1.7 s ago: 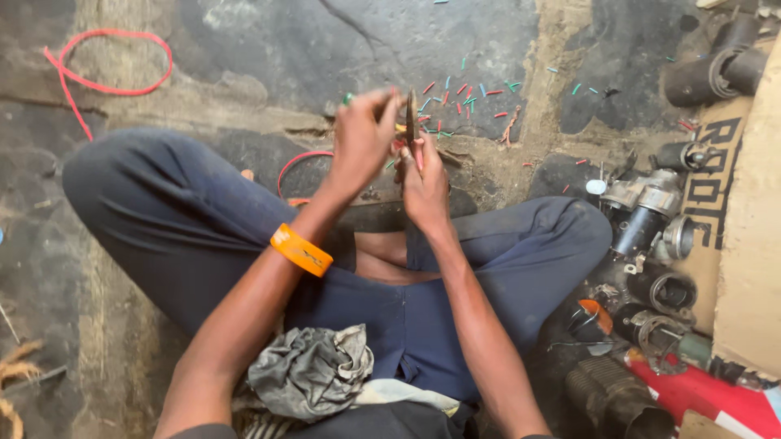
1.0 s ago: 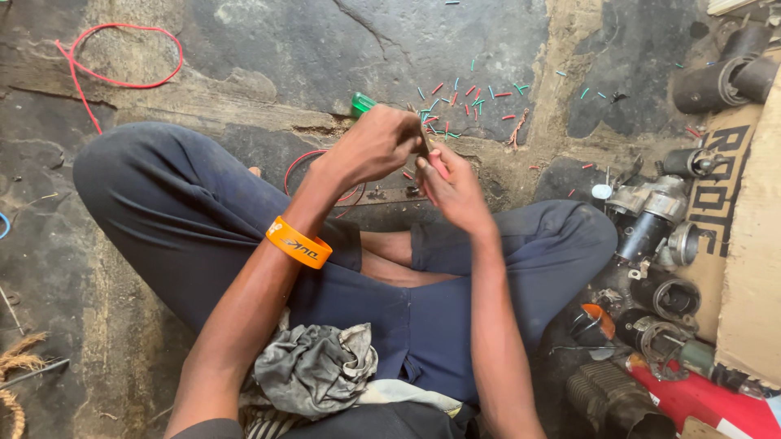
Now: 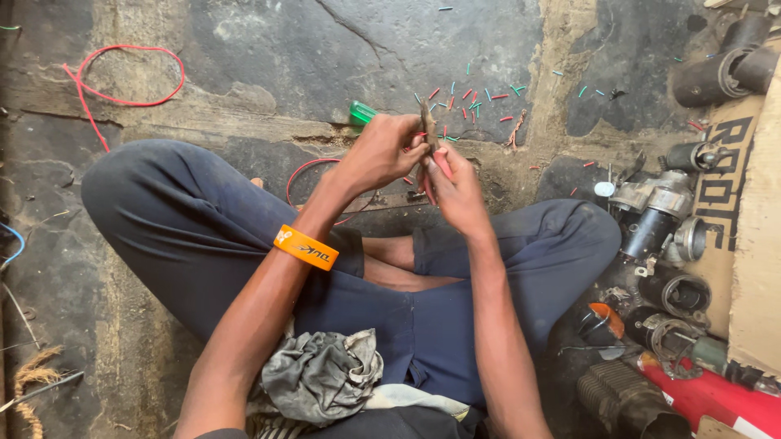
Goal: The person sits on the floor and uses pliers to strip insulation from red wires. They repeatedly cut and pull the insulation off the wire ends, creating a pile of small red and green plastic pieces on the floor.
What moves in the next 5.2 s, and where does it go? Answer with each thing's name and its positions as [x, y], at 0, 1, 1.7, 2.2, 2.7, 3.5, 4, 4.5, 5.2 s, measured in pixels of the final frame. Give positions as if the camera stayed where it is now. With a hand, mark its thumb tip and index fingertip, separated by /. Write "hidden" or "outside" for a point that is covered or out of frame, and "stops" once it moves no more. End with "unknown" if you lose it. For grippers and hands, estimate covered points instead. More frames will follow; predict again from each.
red-handled pliers: [431, 141] [505, 140] [424, 146] [429, 139] [431, 143] [428, 141] [429, 157] [432, 155] [439, 150]
thin red wire: [305, 165] [326, 155] [307, 159] [310, 158] [308, 153] [322, 154] [314, 151] [330, 158] [333, 158]
left hand: [423, 145]/[414, 142] [434, 170]/[417, 172] [408, 115]/[407, 135] [419, 132]/[422, 149] [424, 149]/[417, 141] [424, 137]/[426, 153] [423, 152]/[420, 138] [432, 150]/[404, 154] [444, 152]/[439, 159]
right hand: [426, 159]/[417, 155] [497, 134]/[483, 135] [420, 164]/[413, 152] [423, 158]/[419, 141] [429, 162]/[422, 143] [426, 158]/[423, 141] [424, 167]/[423, 170] [433, 166]/[421, 163] [442, 155]/[427, 151]

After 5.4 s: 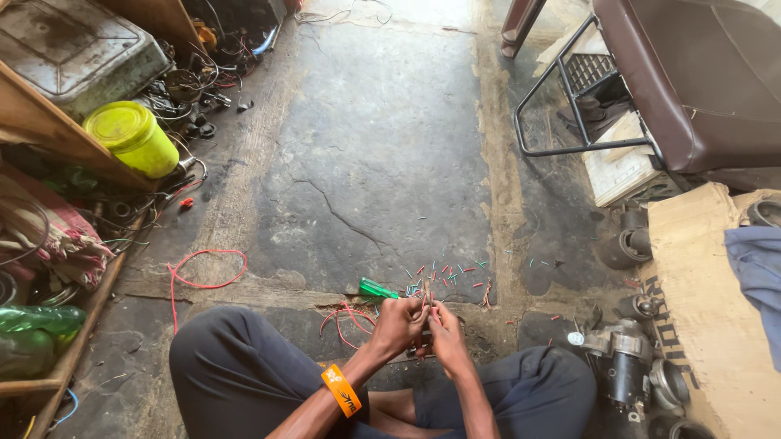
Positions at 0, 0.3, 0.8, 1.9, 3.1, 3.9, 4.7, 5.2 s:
red-handled pliers: [427, 307] [429, 305] [448, 307] [419, 309] [423, 308] [417, 302] stops
thin red wire: [347, 317] [351, 317] [414, 335] [357, 306] [363, 303] [400, 297] stops
left hand: [428, 309]/[426, 315] [433, 315]/[424, 321] [407, 305]/[394, 314] [407, 306]/[407, 309] [410, 303]/[408, 305] [408, 301]/[398, 302] [407, 301]/[404, 309] [408, 301]/[409, 310]
right hand: [429, 312]/[417, 304] [432, 309]/[423, 302] [448, 305]/[440, 305] [419, 321]/[412, 304] [418, 323]/[415, 320] [415, 317]/[411, 314] stops

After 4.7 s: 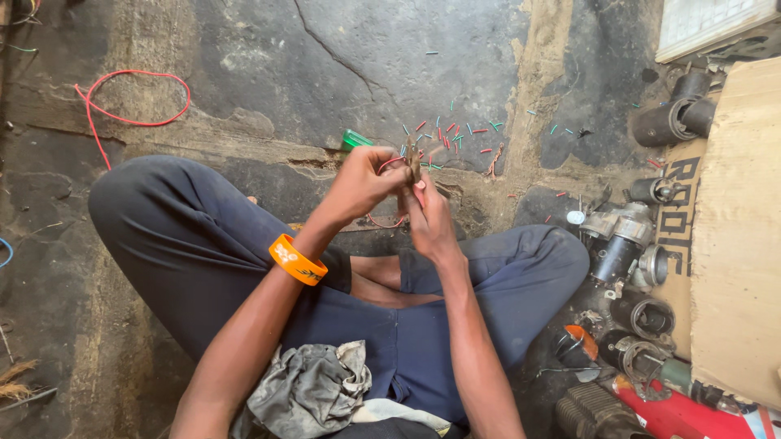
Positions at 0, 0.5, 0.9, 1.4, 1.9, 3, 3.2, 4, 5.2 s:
red-handled pliers: [415, 171] [415, 169] [413, 170] [389, 177] [410, 196] [431, 230] [423, 223] [421, 190] [409, 193]
thin red wire: [392, 162] [392, 162] [393, 162] [371, 195] [346, 159] [381, 192] [376, 187] [391, 186] [375, 173]
left hand: [405, 169]/[400, 178] [408, 170]/[407, 181] [406, 169]/[406, 183] [367, 121]/[381, 114] [395, 163]/[398, 159] [415, 242]/[391, 253] [413, 241]/[382, 241] [378, 174]/[386, 174] [386, 175]/[379, 172]
right hand: [406, 187]/[402, 180] [408, 187]/[404, 182] [409, 190]/[405, 185] [390, 190]/[388, 195] [407, 189]/[404, 194] [432, 247]/[435, 248] [427, 231]/[429, 236] [419, 200]/[414, 196] [412, 205]/[412, 187]

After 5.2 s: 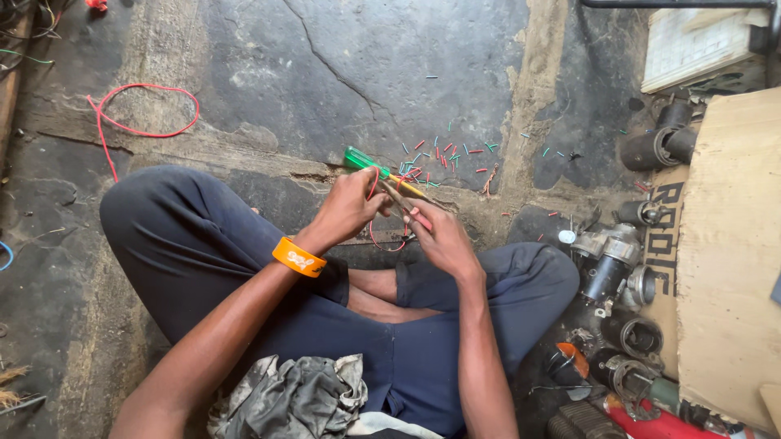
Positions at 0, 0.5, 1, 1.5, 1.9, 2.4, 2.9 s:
red-handled pliers: [408, 209] [477, 189] [454, 192] [395, 233] [388, 235] [389, 245] [385, 244]
thin red wire: [375, 189] [361, 184] [281, 137] stops
bunch of short stripped wires: hidden [468, 197] [436, 213] [368, 197] stops
left hand: [386, 191]/[380, 188] [246, 206]/[248, 195] [235, 263]/[167, 246] [406, 214]/[414, 234] [388, 202]/[399, 235] [396, 208]/[404, 244] [388, 201]/[403, 235]
right hand: [410, 220]/[410, 203] [465, 193]/[458, 190] [443, 198]/[434, 192] [392, 273]/[399, 236] [529, 267]/[572, 276] [542, 266]/[567, 258] [491, 299]/[490, 282]

